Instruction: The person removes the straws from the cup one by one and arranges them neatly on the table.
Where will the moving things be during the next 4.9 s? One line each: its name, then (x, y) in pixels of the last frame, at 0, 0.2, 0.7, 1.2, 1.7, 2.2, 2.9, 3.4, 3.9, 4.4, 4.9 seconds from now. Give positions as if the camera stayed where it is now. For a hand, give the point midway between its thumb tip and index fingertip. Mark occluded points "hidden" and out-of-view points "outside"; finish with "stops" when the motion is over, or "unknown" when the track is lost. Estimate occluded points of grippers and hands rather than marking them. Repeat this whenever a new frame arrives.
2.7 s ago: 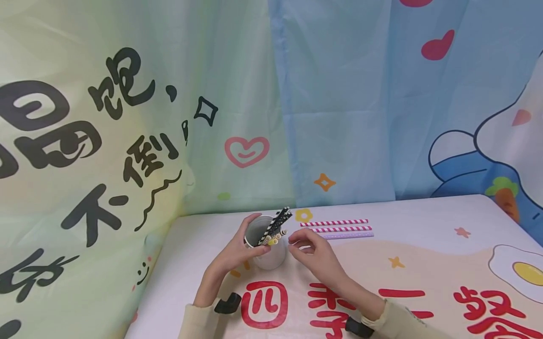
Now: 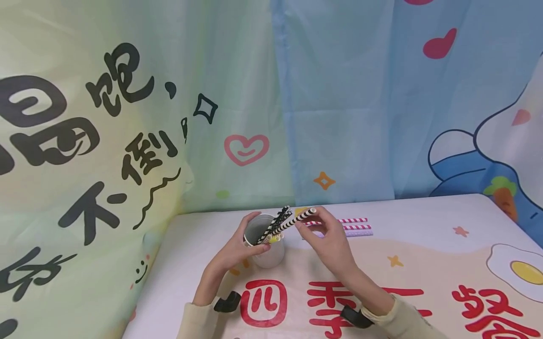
black-and-white striped straw: (293, 222) (296, 221) (304, 219) (316, 218) (323, 216) (322, 225) (338, 235) (342, 243) stops
right hand: (303, 219) (306, 219) (314, 218) (326, 215) (331, 212) (326, 222) (327, 236) (327, 240) stops

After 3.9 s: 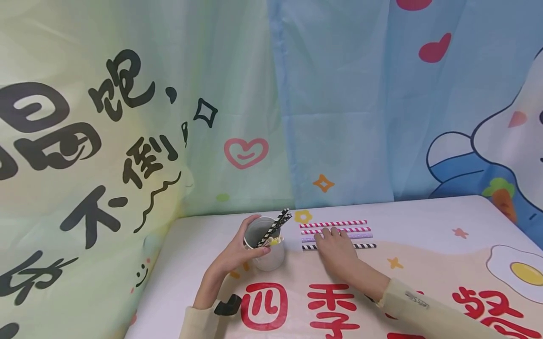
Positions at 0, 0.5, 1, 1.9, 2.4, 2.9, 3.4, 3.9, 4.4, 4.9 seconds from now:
right hand: (324, 245) (324, 245) (324, 245) (325, 241) (324, 243) (316, 250) (299, 252) (290, 249) (283, 241) (280, 241)

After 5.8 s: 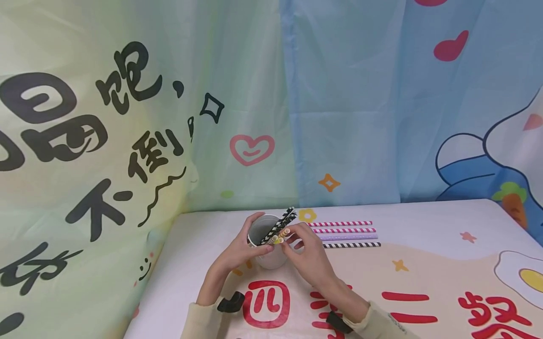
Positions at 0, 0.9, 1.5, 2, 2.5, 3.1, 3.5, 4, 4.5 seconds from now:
orange-and-white striped straw: (281, 235) (288, 230) (297, 228) (303, 228) (317, 226) (323, 241) (331, 246) (344, 251) (346, 256)
right hand: (286, 237) (294, 231) (305, 229) (312, 229) (319, 226) (319, 236) (327, 245) (332, 249) (332, 253)

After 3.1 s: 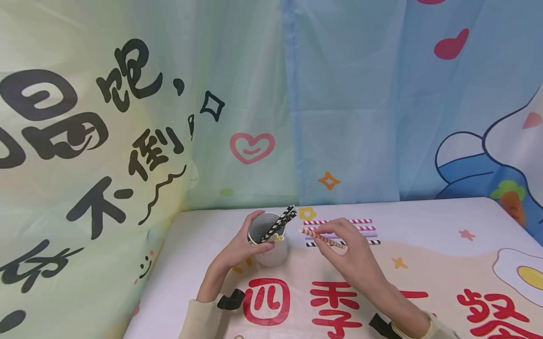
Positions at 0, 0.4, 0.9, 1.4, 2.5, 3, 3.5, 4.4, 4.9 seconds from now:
orange-and-white striped straw: (323, 239) (332, 244) (344, 249) stops
right hand: (320, 234) (327, 243) (332, 247) (332, 251) (331, 249) (330, 246) (323, 250) (289, 238) (284, 237)

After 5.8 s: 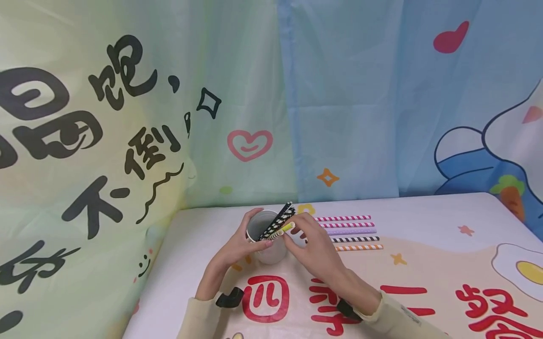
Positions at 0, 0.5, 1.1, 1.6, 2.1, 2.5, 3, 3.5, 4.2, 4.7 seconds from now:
yellow straw: (284, 229) (293, 226) (303, 226) (322, 223) (324, 239) (327, 246) (343, 252) (348, 257) stops
right hand: (288, 229) (298, 227) (309, 227) (327, 226) (323, 236) (325, 247) (330, 252) stops

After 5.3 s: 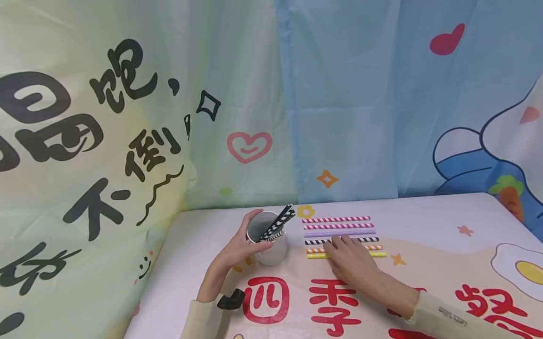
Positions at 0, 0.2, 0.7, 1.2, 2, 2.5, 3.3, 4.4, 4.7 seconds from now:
black-and-white striped straw: (276, 235) (276, 235) (276, 235) (276, 235) (276, 235) (277, 235) (277, 233) (291, 225) (299, 224)
right hand: (333, 254) (332, 253) (330, 250) (321, 242) (295, 240) (282, 236) (281, 234) (299, 225) (308, 224)

